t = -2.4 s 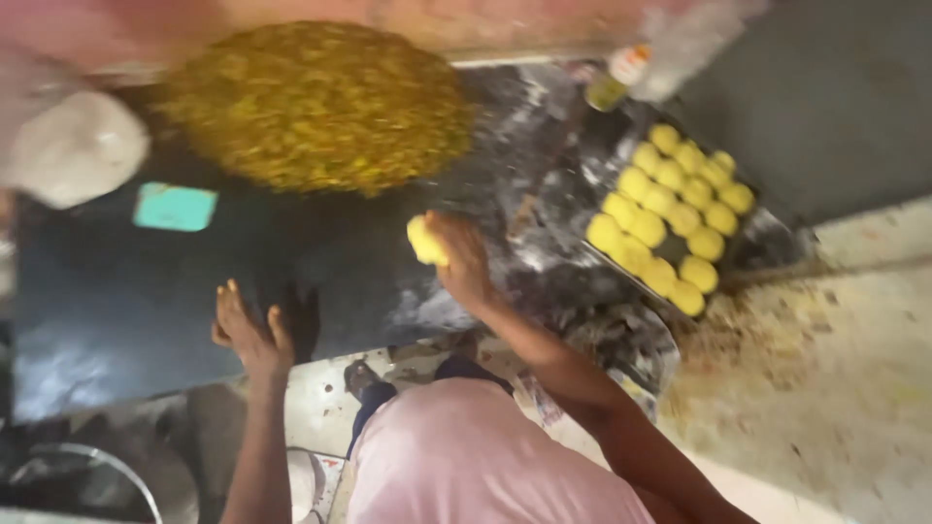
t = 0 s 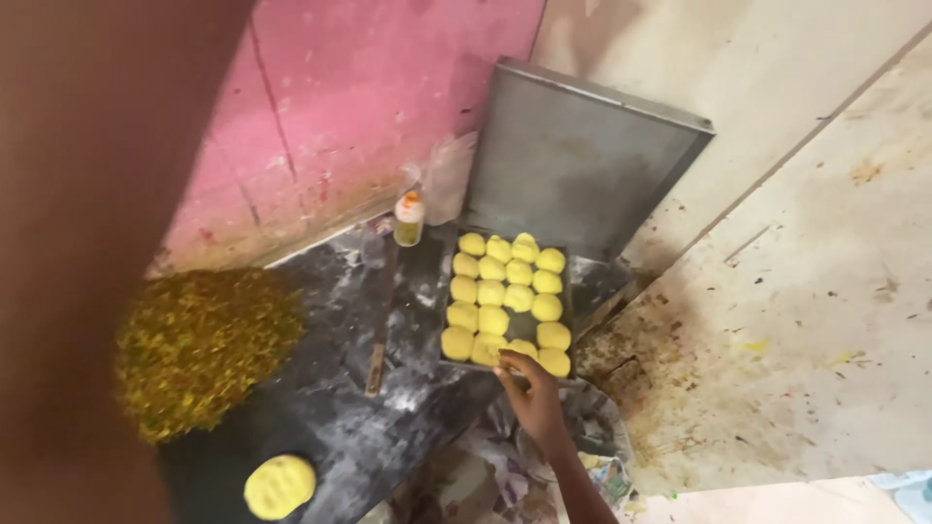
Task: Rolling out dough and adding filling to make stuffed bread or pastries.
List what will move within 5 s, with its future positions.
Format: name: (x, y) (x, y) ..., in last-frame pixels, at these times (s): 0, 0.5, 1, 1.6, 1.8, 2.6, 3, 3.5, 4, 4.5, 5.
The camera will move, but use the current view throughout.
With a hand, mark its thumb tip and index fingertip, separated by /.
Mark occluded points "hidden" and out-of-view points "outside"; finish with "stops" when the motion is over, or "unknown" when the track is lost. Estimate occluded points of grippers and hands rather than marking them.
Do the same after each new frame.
yellow dough piece: (280, 486) (280, 486) (280, 486) (280, 486) (280, 486) (263, 496) (255, 505) (251, 493) (253, 483) (272, 470) (274, 485)
wooden rolling pin: hidden hidden hidden (210, 335) (182, 452) outside (230, 516) (220, 456) outside outside (266, 487)
right hand: (495, 374)/(500, 356) (547, 406)/(547, 393) (530, 354)/(530, 340) (289, 401)/(313, 312) (263, 492)/(280, 440) outside/(240, 506) (293, 465)/(292, 459) (272, 403)/(272, 397) (256, 442)/(258, 412) (288, 438)/(293, 422) (299, 425)/(298, 418)

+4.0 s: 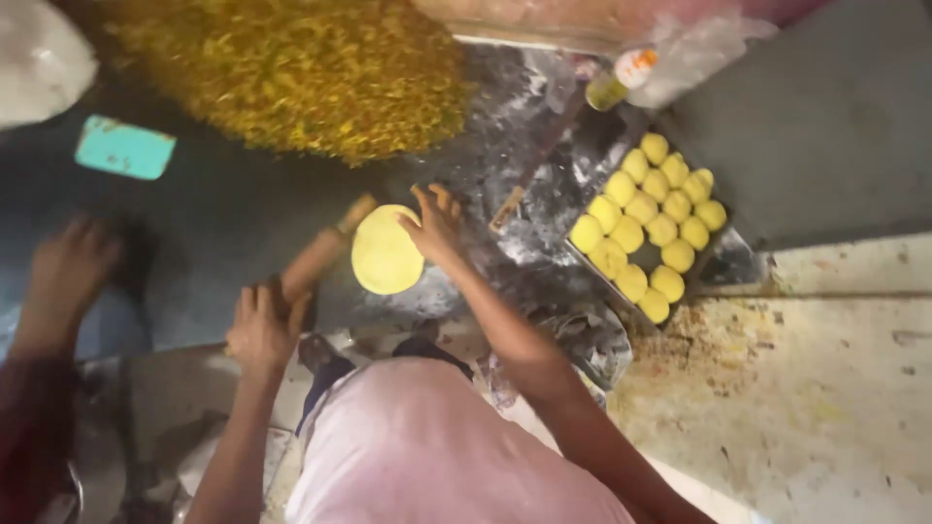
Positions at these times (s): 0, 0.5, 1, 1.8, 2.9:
yellow dough piece: (387, 249) (409, 247) (403, 262) (400, 224) (407, 243)
wooden rolling pin: (310, 263) (296, 269) (397, 260) (399, 237) (400, 235)
left hand: (313, 301)/(282, 285) (303, 296)/(266, 288) (390, 270)/(365, 245) (385, 259)/(365, 230) (261, 255)/(237, 233)
right hand: (402, 214)/(419, 189) (436, 231)/(441, 218) (444, 224)/(446, 217) (452, 221)/(453, 217) (427, 300)/(437, 283)

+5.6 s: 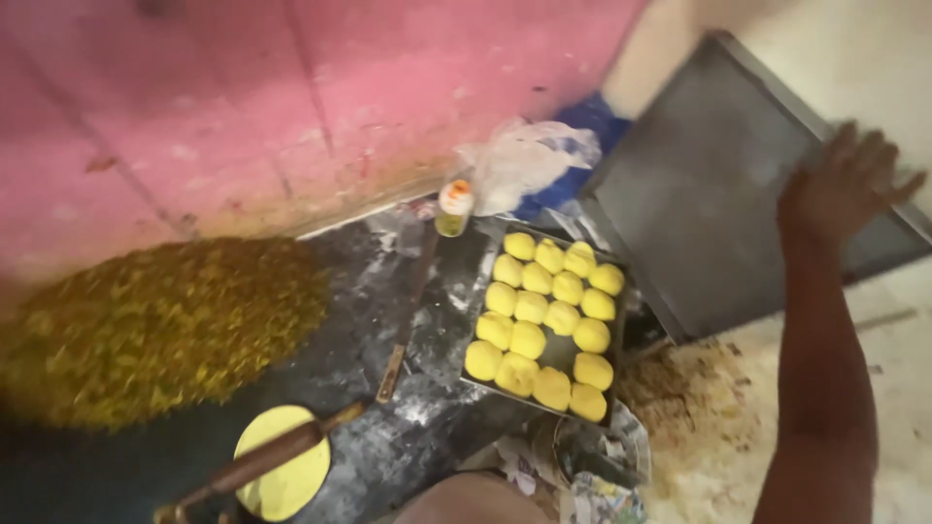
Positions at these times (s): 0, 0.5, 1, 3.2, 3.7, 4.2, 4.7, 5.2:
yellow dough piece: (282, 463) (282, 463) (282, 463) (282, 463) (282, 463) (282, 463) (290, 476) (310, 475)
wooden rolling pin: (262, 461) (262, 461) (262, 461) (262, 461) (262, 461) (262, 461) (291, 499) outside
large dark grey metal tray: (743, 189) (653, 250) (526, 337) hidden hidden (449, 310) stops

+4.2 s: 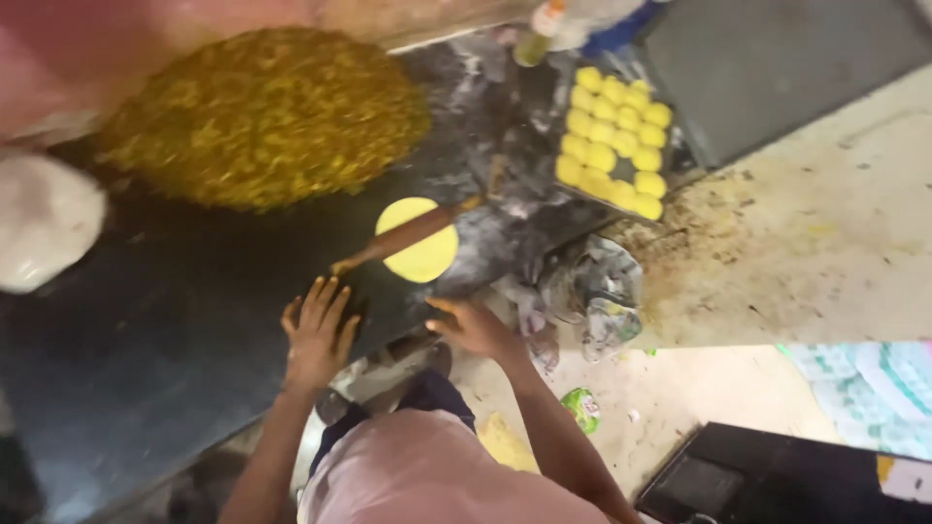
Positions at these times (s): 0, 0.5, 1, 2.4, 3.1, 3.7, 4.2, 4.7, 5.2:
yellow dough piece: (417, 239) (414, 245) (417, 255) (405, 257) (406, 245) (394, 238) (396, 268) (380, 238) (391, 241)
wooden rolling pin: (409, 234) (418, 262) (315, 287) (381, 221) (408, 300) (409, 273) (379, 213) (408, 255) (396, 204)
left hand: (355, 320)/(343, 289) (399, 290)/(371, 276) (314, 318)/(275, 326) (343, 209)/(297, 208) (383, 327)/(366, 291) (397, 308)/(370, 281) (341, 209)/(314, 207) (385, 306)/(363, 297) (356, 237)/(320, 222)
right hand: (428, 325)/(429, 296) (455, 256)/(461, 233) (412, 228)/(419, 211) (403, 161)/(392, 152) (399, 224)/(401, 212) (440, 218)/(443, 201) (407, 172)/(412, 172) (446, 253)/(442, 245) (423, 173)/(422, 170)

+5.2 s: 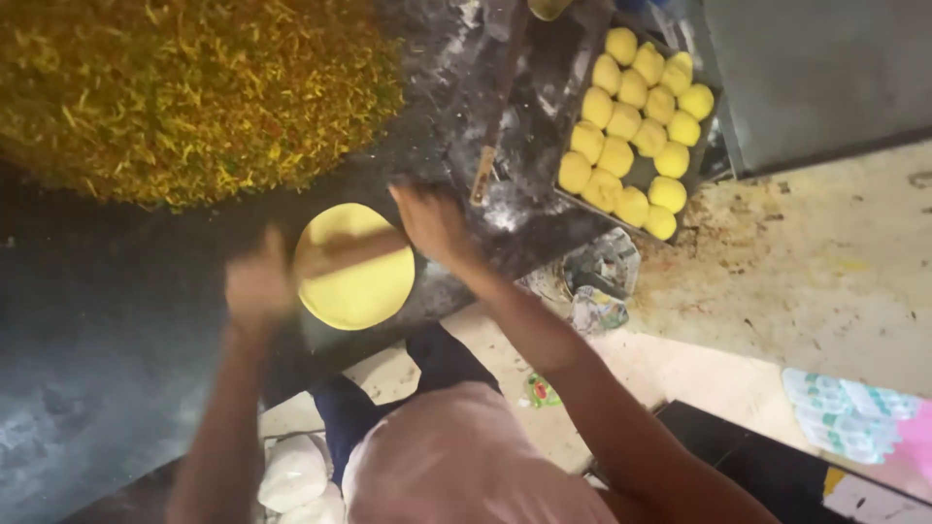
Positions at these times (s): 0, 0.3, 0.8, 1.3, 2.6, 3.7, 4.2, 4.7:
yellow dough piece: (355, 266) (360, 269) (360, 269) (360, 287) (264, 333) (315, 261) stops
wooden rolling pin: (349, 253) (317, 330) (150, 305) (207, 261) stops
left hand: (314, 258)/(274, 233) (295, 347)/(274, 352) (242, 312)/(196, 291) (337, 271)/(335, 260) (230, 371)/(226, 358) unknown
right hand: (397, 196)/(397, 189) (451, 234)/(467, 207) (394, 217)/(397, 190) (374, 262)/(359, 237) (354, 106)/(363, 94) (428, 222)/(436, 205) (440, 244)/(446, 221) (492, 228)/(502, 224)

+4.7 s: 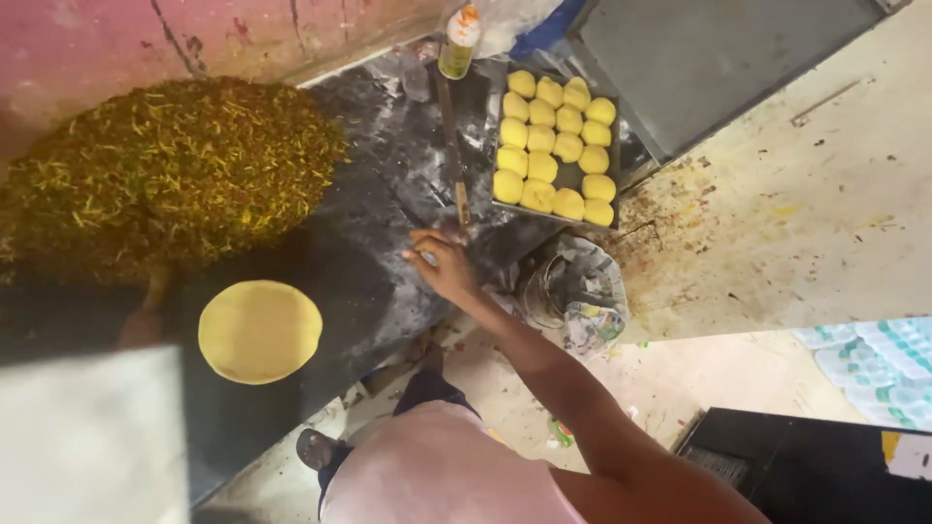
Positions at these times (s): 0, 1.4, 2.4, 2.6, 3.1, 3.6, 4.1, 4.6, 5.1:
yellow dough piece: (259, 332) (259, 332) (270, 330) (269, 332) (160, 271) (229, 307) (307, 326) (294, 324) (294, 324)
metal flour tray: (90, 437) (397, 151) stops
translucent plastic bag: hidden (350, 49) (370, 95) stops
left hand: (198, 504)/(203, 494) (304, 35)/(300, 13) (239, 323)/(209, 298) (240, 322)/(216, 315) (198, 256)/(194, 219) (195, 318)/(199, 301) (303, 368)/(294, 334) (242, 388)/(207, 362) (230, 396)/(179, 379)
right hand: (405, 258)/(415, 252) (408, 26)/(397, 17) (467, 146)/(461, 134) (516, 146)/(513, 142) (330, 271)/(340, 225) (293, 282)/(284, 272) (359, 346)/(325, 318) (251, 233)/(243, 189) (219, 252)/(208, 193)

